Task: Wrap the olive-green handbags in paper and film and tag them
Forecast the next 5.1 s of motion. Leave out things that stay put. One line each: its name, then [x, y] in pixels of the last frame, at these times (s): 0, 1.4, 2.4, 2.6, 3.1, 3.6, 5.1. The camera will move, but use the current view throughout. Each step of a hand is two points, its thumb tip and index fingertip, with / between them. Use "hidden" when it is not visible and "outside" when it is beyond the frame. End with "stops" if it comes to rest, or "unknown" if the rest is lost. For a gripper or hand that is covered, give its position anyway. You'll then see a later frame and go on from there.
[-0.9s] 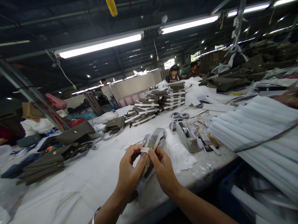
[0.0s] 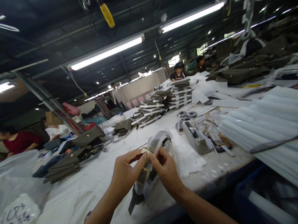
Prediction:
olive-green handbag wrapped in paper: [150, 171] [157, 152] [151, 166] [150, 165] [149, 165] [149, 163] hidden
left hand: [147, 156]/[148, 155] [144, 163]/[146, 151] [145, 156]/[141, 151] [143, 155]/[140, 150] stops
right hand: [151, 154]/[153, 158] [148, 155]/[151, 159] [173, 142]/[170, 140] [195, 133]/[197, 136] [201, 139]/[201, 142] [175, 151]/[174, 154] unknown

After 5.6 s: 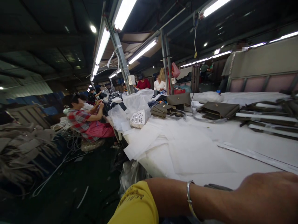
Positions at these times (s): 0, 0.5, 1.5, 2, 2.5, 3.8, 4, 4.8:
olive-green handbag wrapped in paper: hidden hidden hidden hidden outside outside outside [266, 202]

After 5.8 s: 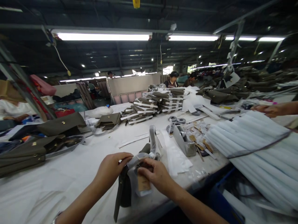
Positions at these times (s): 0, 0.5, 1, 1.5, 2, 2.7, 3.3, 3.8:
olive-green handbag wrapped in paper: [137, 174] [135, 173] [133, 167] [134, 170] [136, 169] [137, 171] [135, 170] [134, 167]
left hand: [132, 158]/[133, 158] [118, 158]/[122, 155] [116, 152]/[118, 149] [104, 160]/[105, 160] [99, 164]/[100, 158] [102, 170]/[99, 152] [99, 176]/[101, 155] [85, 167]/[85, 164]
right hand: [139, 169]/[138, 168] [143, 176]/[137, 168] [127, 167]/[123, 157] [116, 164]/[116, 164] [113, 158]/[113, 159] [105, 167]/[97, 160] [97, 168]/[96, 162] [104, 163]/[106, 161]

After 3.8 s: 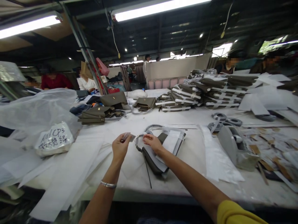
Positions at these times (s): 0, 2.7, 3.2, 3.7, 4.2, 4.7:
olive-green handbag wrapped in paper: [162, 151] [146, 114] [143, 109] stops
olive-green handbag with gold clasp: [146, 103] hidden hidden [184, 145] [185, 163] [178, 163]
right hand: [143, 138]/[144, 137] [147, 95]/[145, 101] [154, 116]/[148, 125] [197, 137]/[188, 138] [203, 192]/[193, 193] [205, 183]/[196, 161]

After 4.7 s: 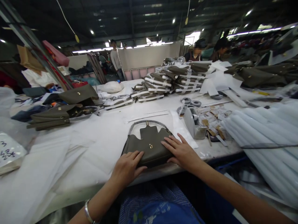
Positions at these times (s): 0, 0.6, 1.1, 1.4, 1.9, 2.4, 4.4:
white wrapping paper sheet: [102, 142] [102, 142] [102, 142] [102, 142] [102, 142] [99, 150] [140, 151]
left hand: [144, 165]/[145, 150] [143, 160]/[149, 150] [135, 156]/[145, 149] [137, 163]/[147, 153] [148, 173]/[153, 158] [147, 171]/[151, 158] [148, 170]/[149, 161]
right hand: [169, 156]/[161, 141] [169, 151]/[155, 147] [162, 148]/[151, 146] [164, 155]/[151, 149] [148, 152]/[143, 151] [117, 156]/[110, 148] [147, 145]/[151, 141]

